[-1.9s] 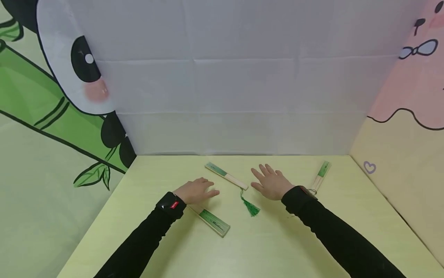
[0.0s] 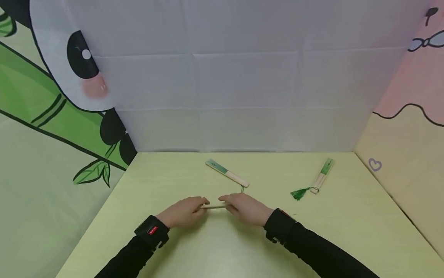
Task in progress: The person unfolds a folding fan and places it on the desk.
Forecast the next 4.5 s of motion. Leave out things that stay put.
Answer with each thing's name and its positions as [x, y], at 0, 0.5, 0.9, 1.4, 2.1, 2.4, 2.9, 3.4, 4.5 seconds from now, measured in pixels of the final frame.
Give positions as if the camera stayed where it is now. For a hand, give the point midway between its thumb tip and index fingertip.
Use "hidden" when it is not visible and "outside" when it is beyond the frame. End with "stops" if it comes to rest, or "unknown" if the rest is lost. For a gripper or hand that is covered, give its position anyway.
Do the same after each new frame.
green folding fan without tassel: [221, 206] [230, 175] [238, 165] [245, 171] [246, 172] [246, 167] [248, 163] [250, 162] [259, 153]
left hand: [202, 208] [220, 185] [235, 168] [237, 166] [241, 175] [238, 173] [233, 173] [231, 173] [229, 169]
right hand: [216, 203] [233, 171] [234, 178] [236, 181] [241, 181] [245, 179] [249, 174] [256, 173] [271, 167]

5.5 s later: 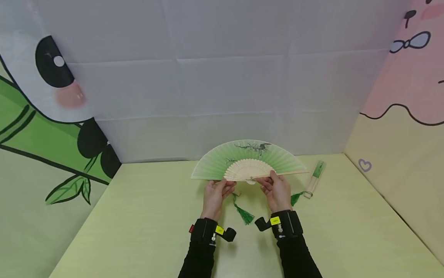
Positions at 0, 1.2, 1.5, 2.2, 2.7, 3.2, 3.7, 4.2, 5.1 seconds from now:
green folding fan without tassel: [249, 160] [194, 160] [174, 176] [163, 196] stops
pale green ribbed folding fan with tassel: [216, 184] [216, 184] [216, 184] [216, 184] [216, 184] [215, 186] [217, 189] [218, 191] [230, 177]
left hand: [219, 178] [162, 176] [142, 185] [127, 200] [131, 193] [194, 178] [212, 181] [213, 182] [221, 163]
right hand: [265, 172] [202, 182] [176, 200] [160, 215] [182, 207] [213, 184] [215, 187] [220, 193] [224, 181]

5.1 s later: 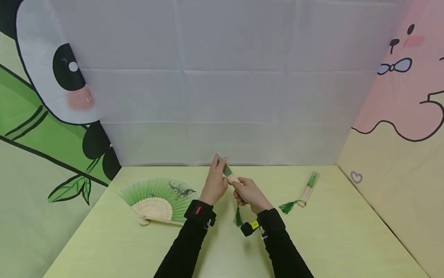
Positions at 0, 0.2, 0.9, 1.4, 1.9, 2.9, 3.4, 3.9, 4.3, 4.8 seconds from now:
pale green ribbed folding fan with tassel: [230, 175] [231, 173] [237, 175] [237, 172] [240, 169] [240, 163] [238, 155] [237, 156] [238, 164] [236, 173]
left hand: [220, 166] [217, 169] [230, 177] [228, 179] [227, 181] [216, 175] [211, 173] [211, 174] [210, 175] [208, 180]
right hand: [223, 184] [223, 181] [230, 182] [233, 182] [243, 180] [251, 176] [253, 173] [252, 174] [249, 181] [239, 192]

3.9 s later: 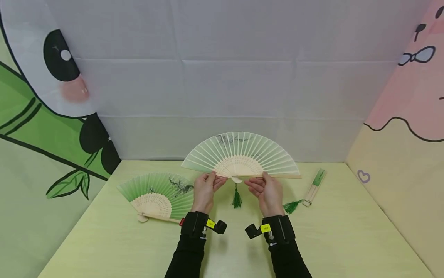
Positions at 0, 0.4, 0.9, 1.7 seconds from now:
pale green ribbed folding fan with tassel: [239, 156] [240, 163] [236, 173] [238, 182]
left hand: [211, 172] [211, 173] [209, 177] [208, 183]
right hand: [255, 173] [251, 180] [241, 191] [242, 199]

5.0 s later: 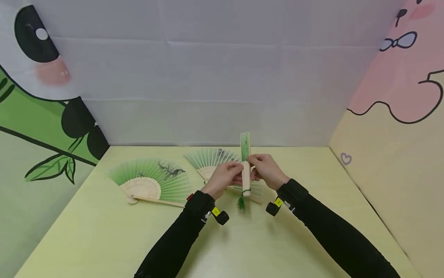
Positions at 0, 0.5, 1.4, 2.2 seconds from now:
bright green folding fan with tassel: [246, 163] [240, 163] [238, 156] [247, 151]
left hand: [239, 166] [231, 170] [219, 169] [224, 163]
right hand: [239, 159] [236, 163] [252, 163] [269, 170]

